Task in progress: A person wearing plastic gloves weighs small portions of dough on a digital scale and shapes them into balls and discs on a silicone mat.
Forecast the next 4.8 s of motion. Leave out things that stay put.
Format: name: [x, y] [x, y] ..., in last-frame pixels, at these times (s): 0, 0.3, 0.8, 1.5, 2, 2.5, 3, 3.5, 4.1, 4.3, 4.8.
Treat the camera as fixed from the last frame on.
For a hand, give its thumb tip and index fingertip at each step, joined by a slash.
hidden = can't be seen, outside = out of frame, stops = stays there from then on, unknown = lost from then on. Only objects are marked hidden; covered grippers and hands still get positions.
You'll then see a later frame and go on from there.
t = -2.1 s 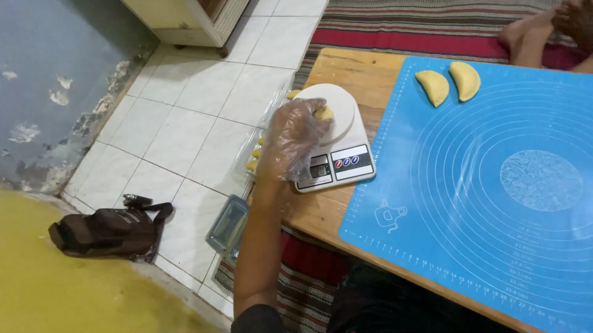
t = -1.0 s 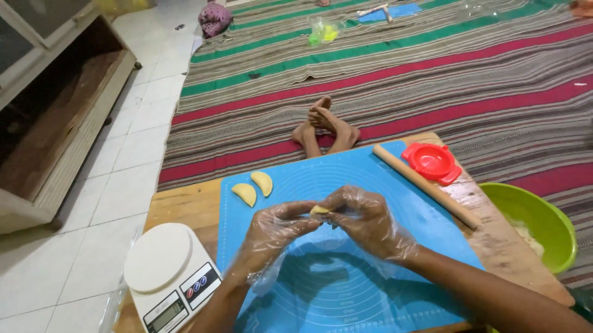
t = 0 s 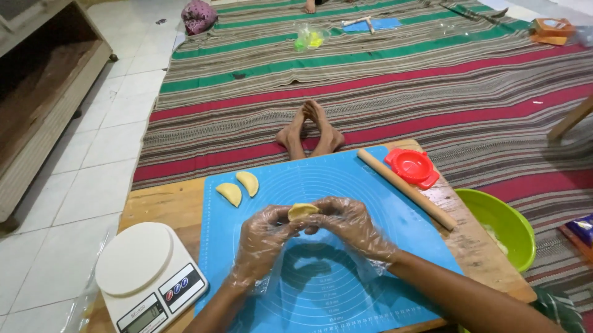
piece of yellow dough: [302, 214] [295, 215] [307, 212] [310, 222] [302, 215] [302, 222] [305, 216] [313, 225] [313, 224] [315, 218] [316, 226]
left hand: [305, 226]/[302, 211] [296, 220]/[296, 212] [299, 210]/[301, 214] [304, 218]/[302, 209] [308, 214]/[305, 215] [311, 221]/[300, 224] [304, 221]/[303, 219] [321, 238]/[314, 234] [316, 236]/[310, 232] [317, 230]/[312, 224] [313, 229]/[308, 228]
right hand: [311, 224]/[306, 209] [311, 225]/[299, 211] [309, 219]/[309, 204] [315, 213]/[317, 206] [314, 210]/[317, 209] [309, 220]/[307, 212] [316, 215]/[315, 201] [309, 213]/[314, 218] [319, 218]/[322, 215] [320, 214]/[322, 214] [314, 221]/[314, 218]

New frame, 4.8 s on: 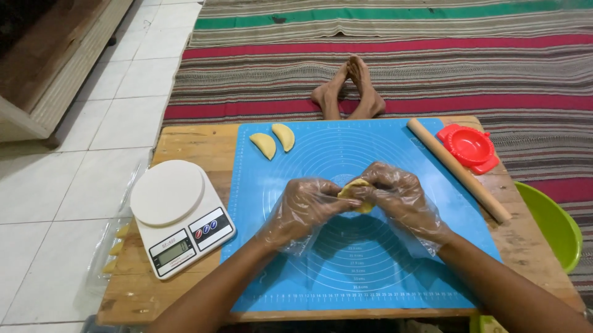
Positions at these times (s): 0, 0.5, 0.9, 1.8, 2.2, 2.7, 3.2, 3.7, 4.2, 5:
piece of yellow dough: [357, 195] [353, 191] [354, 189] [351, 192] [353, 198] [350, 186] [343, 183] [350, 186] [349, 192] [345, 184]
left hand: [356, 198]/[348, 195] [350, 188]/[343, 193] [359, 199]/[350, 191] [353, 198]/[349, 199] [359, 203]/[350, 204] [352, 193]/[342, 194] [347, 187]/[342, 200] [360, 196]/[348, 191] [340, 180]/[340, 172] [343, 183]/[338, 173]
right hand: [355, 190]/[355, 186] [351, 190]/[353, 185] [358, 185]/[359, 185] [354, 191]/[355, 185] [354, 188]/[358, 194] [352, 191]/[353, 184] [355, 185]/[351, 185] [356, 177]/[359, 182] [352, 191]/[357, 180] [355, 187]/[353, 177]

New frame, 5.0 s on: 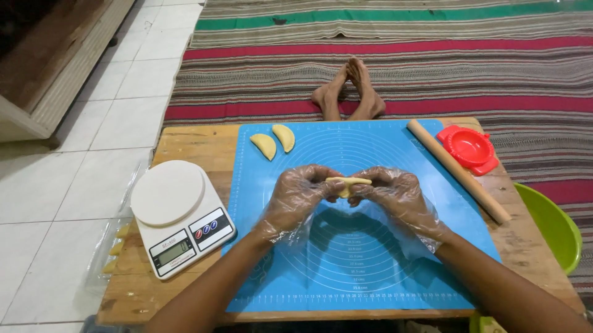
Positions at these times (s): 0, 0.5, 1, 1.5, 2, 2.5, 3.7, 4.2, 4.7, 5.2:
left hand: [346, 184]/[340, 174] [348, 186]/[340, 180] [354, 191]/[344, 188] [362, 200]/[349, 185] [357, 194]/[348, 187] [362, 199]/[352, 201] [358, 198]/[350, 168] [354, 191]/[347, 165] [349, 183]/[346, 181] [357, 195]/[346, 187]
right hand: [357, 188]/[355, 178] [353, 188]/[354, 178] [359, 177]/[356, 181] [359, 177]/[361, 182] [353, 186]/[357, 184] [351, 185]/[352, 177] [355, 189]/[361, 182] [356, 188]/[362, 177] [352, 198]/[355, 182] [357, 183]/[359, 186]

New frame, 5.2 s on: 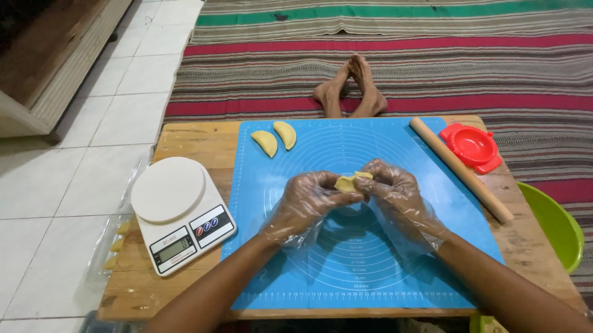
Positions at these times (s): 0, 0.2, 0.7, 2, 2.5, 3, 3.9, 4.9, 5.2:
left hand: [357, 193]/[347, 185] [354, 188]/[345, 187] [352, 181]/[342, 180] [363, 199]/[345, 197] [354, 193]/[352, 197] [348, 181]/[348, 183] [352, 192]/[347, 186] [357, 191]/[350, 185] [345, 184]/[347, 179]
right hand: [358, 181]/[360, 184] [352, 189]/[355, 176] [348, 194]/[355, 182] [351, 184]/[352, 182] [347, 192]/[350, 180] [357, 178]/[357, 180] [351, 190]/[355, 178] [355, 175]/[358, 178] [351, 183]/[355, 175]

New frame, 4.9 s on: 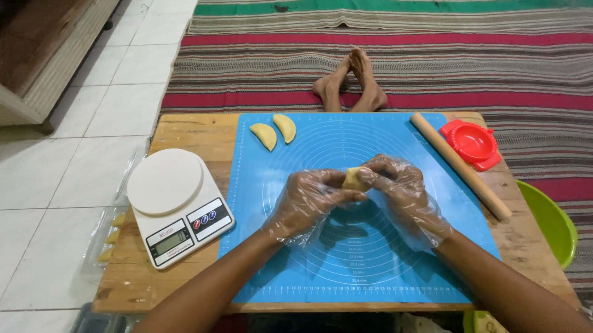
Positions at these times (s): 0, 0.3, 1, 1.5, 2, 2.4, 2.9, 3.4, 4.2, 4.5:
piece of yellow dough: [355, 180] [357, 183] [356, 189] [354, 178] [354, 174] [352, 173] [346, 173] [344, 174] [348, 187] [347, 183]
left hand: [358, 189]/[351, 182] [346, 181]/[349, 177] [353, 177]/[349, 178] [342, 180]/[342, 175] [348, 178]/[344, 164] [339, 165]/[338, 164] [346, 176]/[343, 161] [345, 178]/[344, 164] [347, 175]/[345, 175] [343, 163]/[342, 171]
right hand: [356, 172]/[359, 175] [352, 181]/[356, 173] [359, 171]/[358, 176] [352, 182]/[357, 166] [355, 183]/[363, 157] [358, 184]/[361, 163] [357, 186]/[355, 168] [351, 190]/[356, 168] [354, 192]/[357, 178] [354, 183]/[356, 174]

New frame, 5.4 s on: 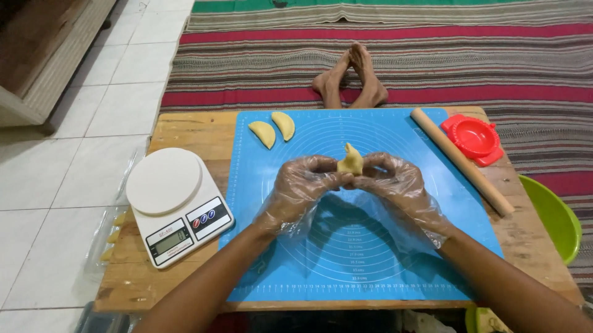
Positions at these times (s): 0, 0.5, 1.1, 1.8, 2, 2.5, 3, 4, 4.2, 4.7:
piece of yellow dough: [350, 163] [359, 163] [358, 175] [345, 174] [345, 169] [337, 166] [335, 174] [355, 184] [349, 190] [341, 196]
left hand: [354, 178]/[341, 166] [355, 181]/[345, 162] [346, 177]/[348, 167] [342, 164]/[338, 165] [339, 160]/[335, 162] [347, 168]/[338, 160] [350, 174]/[337, 153] [356, 182]/[350, 167] [345, 171]/[346, 176] [340, 168]/[336, 188]
right hand: [348, 184]/[355, 166] [359, 171]/[364, 159] [358, 170]/[360, 165] [358, 172]/[358, 174] [359, 169]/[355, 171] [357, 174]/[356, 176] [348, 193]/[348, 185] [360, 172]/[361, 175] [358, 173]/[357, 184] [347, 189]/[346, 188]

